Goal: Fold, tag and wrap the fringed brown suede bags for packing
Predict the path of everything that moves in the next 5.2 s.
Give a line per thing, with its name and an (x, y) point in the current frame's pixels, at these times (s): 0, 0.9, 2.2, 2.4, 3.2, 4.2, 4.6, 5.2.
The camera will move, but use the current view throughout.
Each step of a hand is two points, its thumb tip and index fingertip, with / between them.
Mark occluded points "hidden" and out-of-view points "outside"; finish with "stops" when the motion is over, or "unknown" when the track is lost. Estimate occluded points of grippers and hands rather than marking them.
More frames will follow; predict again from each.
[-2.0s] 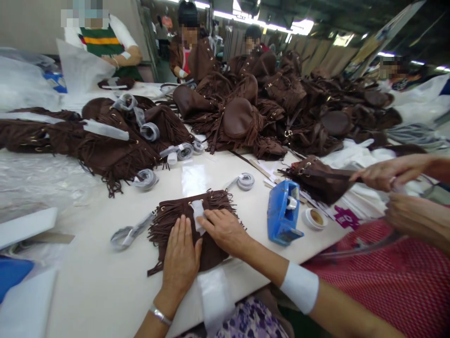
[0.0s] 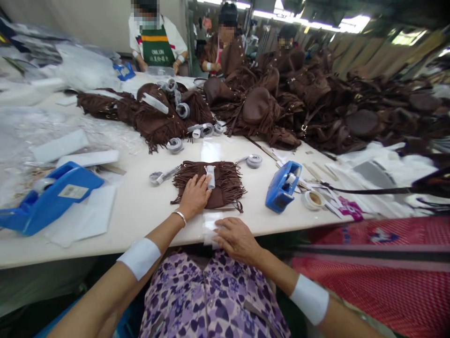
clear plastic wrapping strip: (212, 227) (212, 221) (214, 232) (211, 221) (211, 195) stops
right hand: (215, 240)/(212, 235) (210, 237)/(208, 241) (215, 254)/(219, 258) (208, 221)/(207, 222) (208, 174)/(207, 174) (211, 174)/(212, 170) (212, 172)/(213, 170) (216, 154)/(213, 154)

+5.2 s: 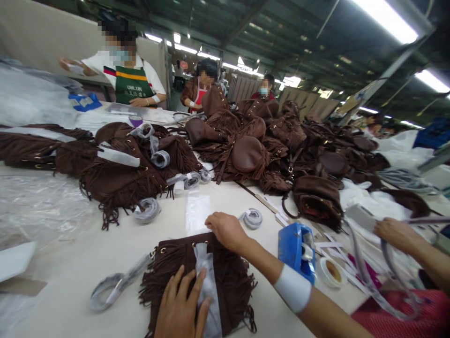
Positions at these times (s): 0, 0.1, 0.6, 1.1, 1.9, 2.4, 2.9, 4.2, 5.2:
clear plastic wrapping strip: (210, 300) (210, 296) (209, 292) (209, 292) (210, 295) (210, 295) (211, 295) (210, 302) outside
left hand: (204, 299)/(206, 272) (204, 299)/(205, 272) (203, 296)/(205, 272) (203, 298)/(205, 272) (203, 298)/(205, 273) (204, 297)/(206, 273) (204, 301)/(207, 274) (205, 301)/(206, 274) (200, 310)/(201, 277)
right hand: (211, 229)/(207, 226) (203, 227)/(197, 219) (205, 225)/(205, 223) (202, 227)/(198, 217) (213, 235)/(209, 228) (215, 203)/(213, 203) (217, 196)/(215, 194) (208, 269)/(212, 261) outside

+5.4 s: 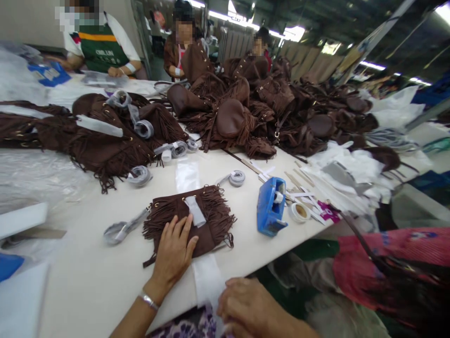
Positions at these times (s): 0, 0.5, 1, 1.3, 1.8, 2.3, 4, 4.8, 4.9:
clear plastic wrapping strip: (210, 286) (213, 316) (210, 268) (199, 233) (197, 232) (198, 231) (198, 220) (194, 218) (194, 218)
right hand: (223, 329)/(223, 323) outside (219, 239)/(220, 240) (199, 204)/(200, 202) (194, 204)/(195, 202) (195, 202)/(197, 201) (189, 156)/(191, 153) (198, 237)/(195, 236) (199, 239)/(195, 238)

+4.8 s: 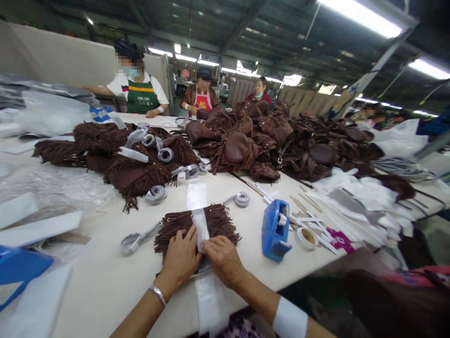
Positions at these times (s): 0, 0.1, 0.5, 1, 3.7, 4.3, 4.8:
right hand: (204, 250)/(201, 250) (204, 253)/(201, 252) (203, 257)/(200, 252) (204, 258)/(201, 253) (288, 243)/(293, 249) (286, 254)/(289, 258) (287, 255)/(290, 255)

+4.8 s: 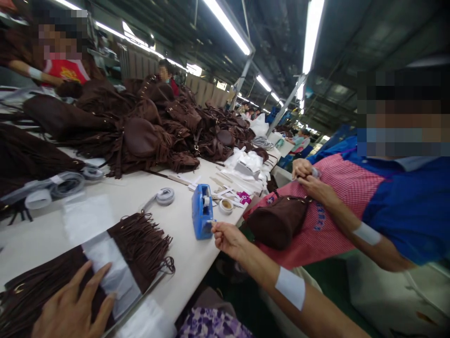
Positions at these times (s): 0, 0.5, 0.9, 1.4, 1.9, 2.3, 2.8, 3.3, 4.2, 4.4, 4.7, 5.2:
fringed brown suede bag: (84, 286) (81, 290) (85, 285) (81, 283) (79, 286) (90, 288) (94, 282) (100, 280) (95, 277) (94, 276) (102, 274) (95, 278)
clear plastic wrapping strip: (108, 275) (106, 277) (108, 272) (104, 265) (104, 269) (112, 274) (108, 275) (119, 283) (118, 270) (117, 269) (121, 266) (113, 270)
piece of clear tape: (211, 223) (205, 228) (117, 303) (115, 304) (117, 300) hidden hidden hidden hidden hidden hidden hidden
right hand: (211, 230)/(213, 229) (205, 238)/(211, 241) (123, 299)/(129, 296) (120, 300)/(120, 301) (122, 303)/(130, 305) (137, 303)/(141, 292) (101, 281)/(89, 257) (82, 260)/(76, 238) (84, 258)/(77, 238) (83, 258)/(77, 236) (88, 253)/(80, 233) (33, 273)/(25, 267)

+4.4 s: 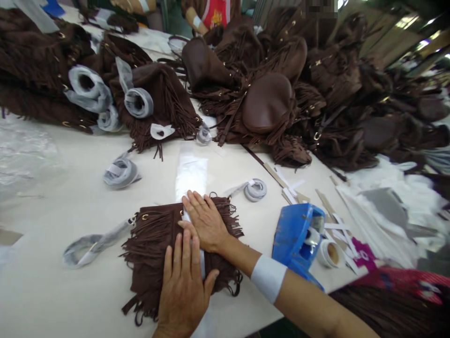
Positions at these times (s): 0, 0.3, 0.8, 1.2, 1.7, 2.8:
fringed brown suede bag: (183, 252) (188, 259) (183, 253) (172, 235) (175, 232) (179, 229)
coiled strap wrapped in plastic: (82, 251) (82, 251) (82, 251) (79, 227) (104, 200) (150, 220)
left hand: (213, 268)/(198, 241) (211, 271)/(200, 246) (96, 268)/(111, 258) (102, 230)/(105, 235) (118, 200)/(89, 202) (134, 226)/(158, 205)
right hand: (181, 224)/(183, 199) (185, 224)/(185, 200) (155, 218)/(153, 207) (157, 223)/(143, 221) (155, 223)/(141, 223) (168, 226)/(161, 227)

